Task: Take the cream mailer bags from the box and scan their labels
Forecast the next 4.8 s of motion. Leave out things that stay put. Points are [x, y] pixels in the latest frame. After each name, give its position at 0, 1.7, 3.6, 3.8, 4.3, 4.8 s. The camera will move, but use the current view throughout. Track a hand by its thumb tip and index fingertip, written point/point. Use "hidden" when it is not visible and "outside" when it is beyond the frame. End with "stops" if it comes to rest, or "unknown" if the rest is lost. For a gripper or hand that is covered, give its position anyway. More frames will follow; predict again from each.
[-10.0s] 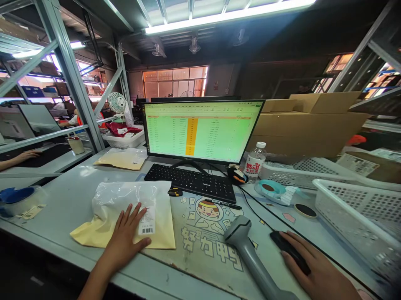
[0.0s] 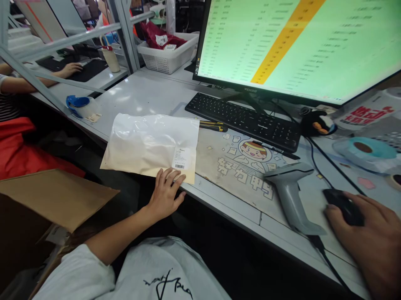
black computer mouse: [343, 207] [354, 206] [354, 207] [356, 208] stops
left hand: [183, 190]/[185, 177] [181, 183]/[182, 178] [213, 246]/[202, 222] [198, 191]/[192, 203] [180, 168]/[183, 173] [179, 169]/[182, 174]
right hand: [330, 202]/[344, 190] [347, 204]/[356, 192] [347, 207]/[359, 196] [348, 206]/[358, 195] [349, 205]/[351, 194] [355, 205]/[357, 196]

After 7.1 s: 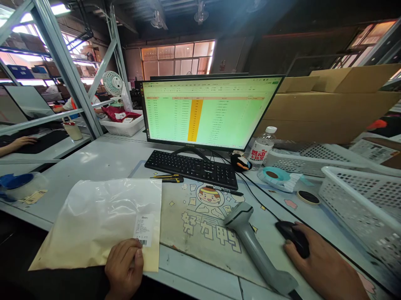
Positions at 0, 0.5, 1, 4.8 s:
left hand: [136, 248]/[141, 255] [136, 248]/[142, 254] [136, 248]/[142, 255] [140, 255]/[145, 237]

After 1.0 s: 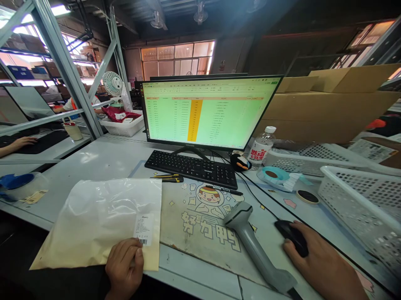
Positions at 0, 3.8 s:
left hand: [136, 247]/[142, 254] [141, 254]/[145, 236]

